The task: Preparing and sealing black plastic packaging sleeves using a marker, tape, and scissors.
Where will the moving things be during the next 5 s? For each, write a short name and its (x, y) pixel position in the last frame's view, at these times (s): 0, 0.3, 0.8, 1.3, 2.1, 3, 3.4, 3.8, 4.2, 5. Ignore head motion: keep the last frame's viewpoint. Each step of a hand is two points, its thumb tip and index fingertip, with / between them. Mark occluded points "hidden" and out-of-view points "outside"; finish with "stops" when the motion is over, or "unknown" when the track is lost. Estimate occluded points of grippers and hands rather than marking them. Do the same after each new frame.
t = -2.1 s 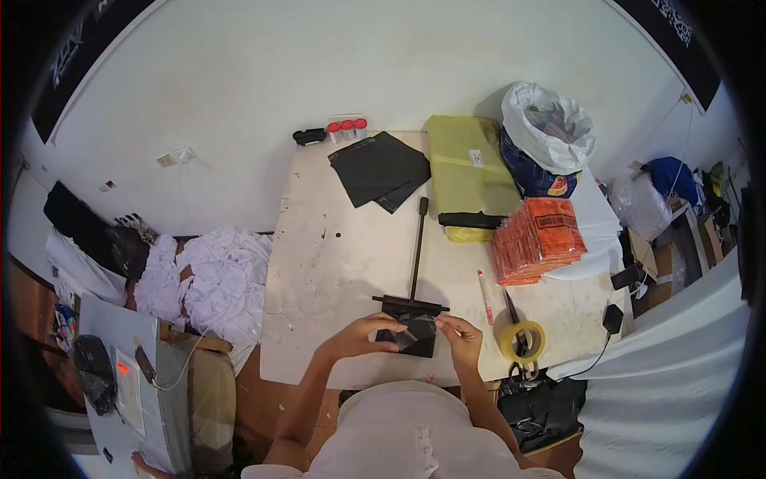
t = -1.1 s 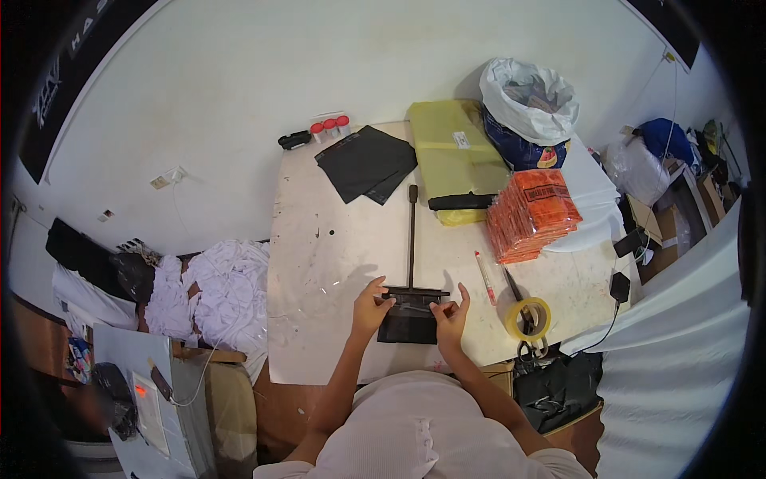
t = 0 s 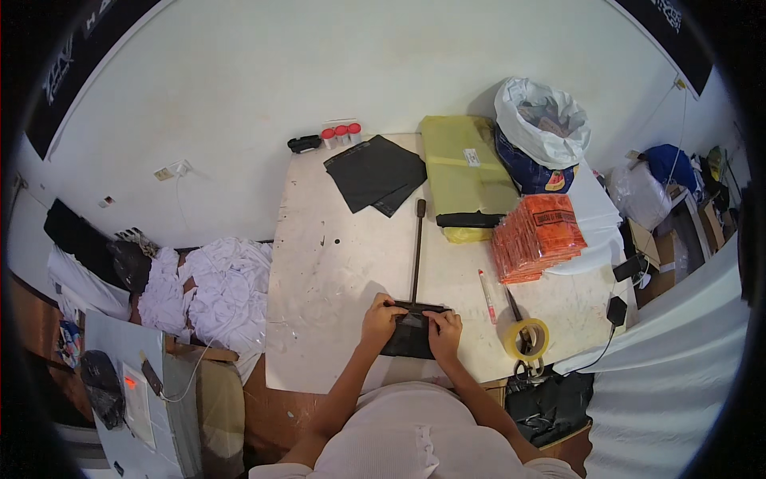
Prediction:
T-shaped metal wrench: (418, 261) (418, 261) (418, 261) (418, 261) (415, 259) (418, 245) stops
white marker with red end: (487, 296) (487, 296) (487, 296) (487, 296) (487, 296) (486, 300) (486, 303) (480, 302) (458, 329) (545, 400)
red marker cap: (492, 315) (492, 315) (492, 315) (492, 315) (492, 315) (491, 318) (476, 323) (455, 330) (431, 336) (499, 415)
left hand: (395, 312)/(404, 311) (397, 314)/(404, 312) (392, 322)/(394, 312) (413, 329)/(414, 313) (395, 321)/(371, 308) (413, 339)/(405, 338) (399, 361)/(399, 328) (422, 358)/(419, 332) (439, 339)/(430, 327) (490, 427)/(488, 420)
right hand: (432, 318)/(428, 313) (434, 321)/(430, 314) (432, 327)/(435, 317) (412, 331)/(408, 319) (410, 286)/(418, 286) (455, 289)/(461, 280) (480, 313)/(493, 298) (475, 309)/(485, 303) (467, 318)/(474, 322) (575, 386)/(543, 399)

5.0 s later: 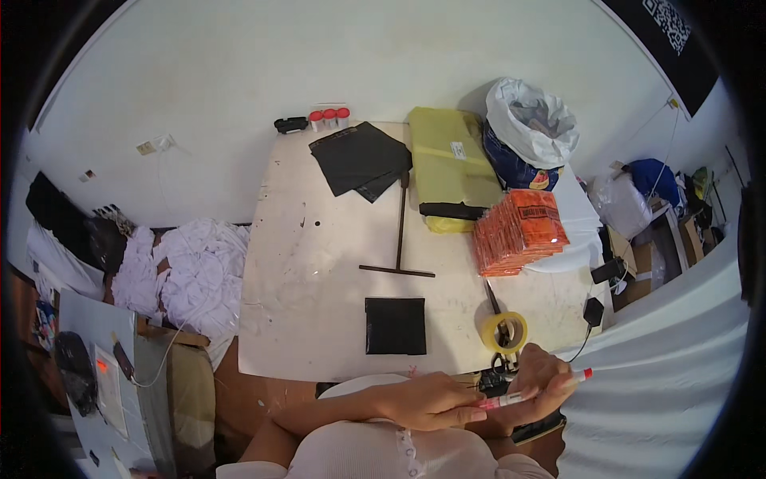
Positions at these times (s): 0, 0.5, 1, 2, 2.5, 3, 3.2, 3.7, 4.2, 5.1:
white marker with red end: (535, 389) (530, 391) (526, 353) (431, 312) (438, 312) (429, 323) (429, 319) (430, 318) (436, 312) (446, 309)
red marker cap: (487, 405) (477, 400) (481, 373) (370, 312) (370, 312) (371, 312) (371, 312) (372, 312) hidden hidden
left hand: (479, 416)/(475, 410) (472, 404)/(450, 420) (484, 379)/(468, 373) (380, 316)/(370, 307) stops
right hand: (568, 374)/(533, 389) (566, 380)/(526, 388) (544, 328)/(516, 352) (434, 299)/(419, 309) (417, 308)/(419, 308) (407, 315)/(412, 316) (407, 319)/(412, 320) (408, 318)/(415, 318) (412, 313)/(419, 314) (422, 305)/(427, 310)

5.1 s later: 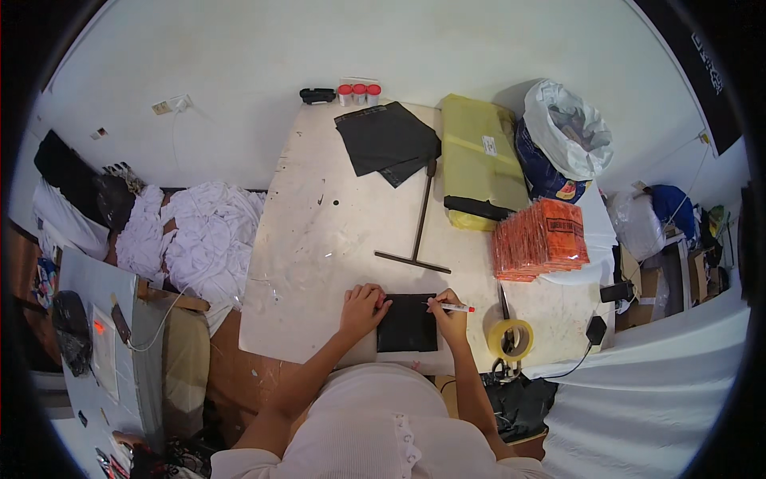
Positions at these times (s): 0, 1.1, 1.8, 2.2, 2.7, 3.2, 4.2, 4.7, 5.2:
black plastic packet: hidden (415, 267) (411, 320) (385, 302) hidden hidden (375, 292) (394, 304) (405, 313)
white marker with red end: (454, 307) (470, 310) (475, 423) (459, 437) (494, 416) (520, 422) (617, 475) outside (493, 438)
black plastic packet: hidden hidden hidden hidden (505, 398) (521, 409) (614, 434) (607, 436) hidden
right hand: (430, 299)/(435, 304) (443, 291)/(468, 285) (490, 403)/(493, 404) (474, 429)/(467, 425) (494, 412)/(498, 417) (522, 420)/(525, 424) (628, 455)/(623, 469) (624, 458)/(619, 472) (507, 443)/(505, 440)

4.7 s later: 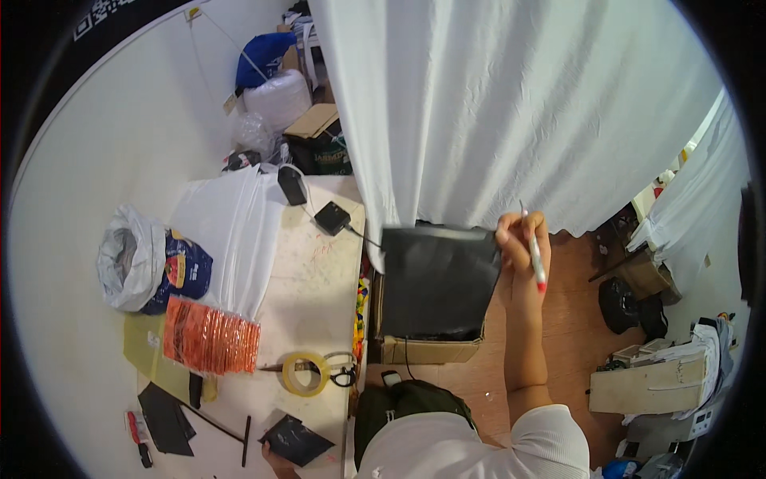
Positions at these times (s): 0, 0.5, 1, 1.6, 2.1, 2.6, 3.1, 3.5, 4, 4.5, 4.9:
black plastic packet: (296, 441) (300, 437) (312, 432) (302, 450) (298, 459) stops
white marker with red end: (535, 254) (464, 317) (415, 299) (314, 426) (310, 431) (306, 444) (305, 451) (306, 449) stops
left hand: (263, 441)/(269, 427) (271, 439)/(275, 427) (294, 442)/(298, 429) (289, 454)/(281, 458) (284, 467)/(279, 474) (289, 464)/(285, 470) stops
right hand: (499, 230)/(526, 232) (475, 299)/(470, 303) (394, 283)/(385, 283) (298, 434)/(296, 430) (299, 435)/(297, 431) (296, 448)/(297, 445) (297, 453)/(296, 451) (298, 451)/(298, 449) (297, 441)/(297, 438) stops

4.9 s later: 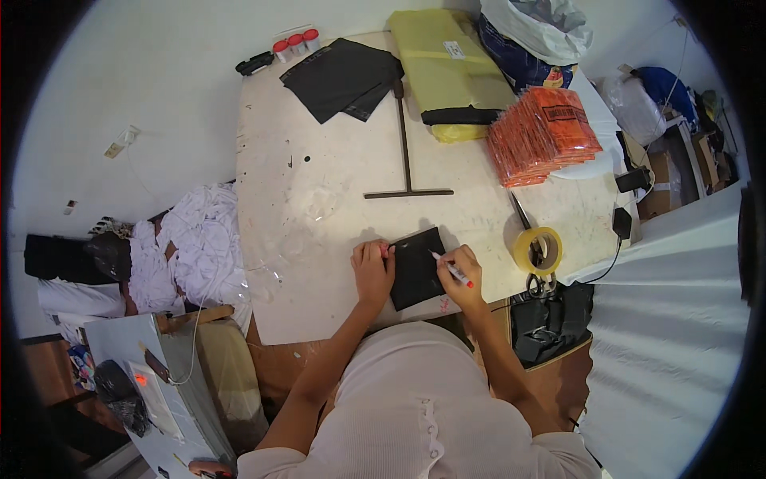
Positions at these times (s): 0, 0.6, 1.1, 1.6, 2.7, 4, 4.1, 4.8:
black plastic packet: (416, 268) (442, 276) (527, 281) (699, 392) hidden hidden hidden hidden
white marker with red end: (454, 269) (524, 283) (574, 321) (658, 449) (570, 383) (602, 332) (598, 328) (541, 337)
red marker cap: (384, 251) (358, 225) (408, 246) (443, 262) (546, 374) hidden hidden hidden
left hand: (392, 248)/(383, 250) (409, 234)/(379, 231) (433, 211)/(440, 220) (445, 250)/(447, 268) (547, 379)/(551, 370) (554, 339)/(551, 345) (556, 336)/(552, 348) (512, 336)/(525, 335)
right hand: (447, 258)/(449, 257) (476, 289)/(515, 258) (548, 306)/(577, 300) (678, 421)/(676, 433) (580, 374)/(569, 378) (613, 324)/(569, 320) (614, 324)/(565, 316) (644, 318)/(610, 335)

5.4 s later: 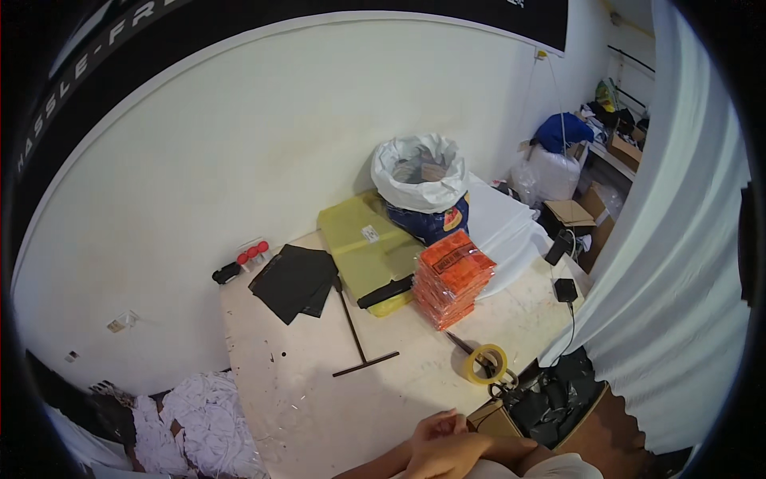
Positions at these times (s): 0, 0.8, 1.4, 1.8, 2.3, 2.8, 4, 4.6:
T-shaped metal wrench: (353, 329) (353, 329) (353, 329) (353, 329) (353, 329) (353, 329) (353, 324) (356, 301)
left hand: (460, 416)/(454, 435) (404, 410)/(410, 417) (428, 461)/(429, 465) (445, 459)/(455, 466) (368, 440)/(400, 442) (330, 366)/(333, 364) (293, 324)/(291, 321) (285, 321)/(282, 321)
right hand: outside outside outside outside (461, 470)/(454, 429) (414, 387)/(413, 395) (365, 377)/(363, 351) (373, 341)/(369, 320)

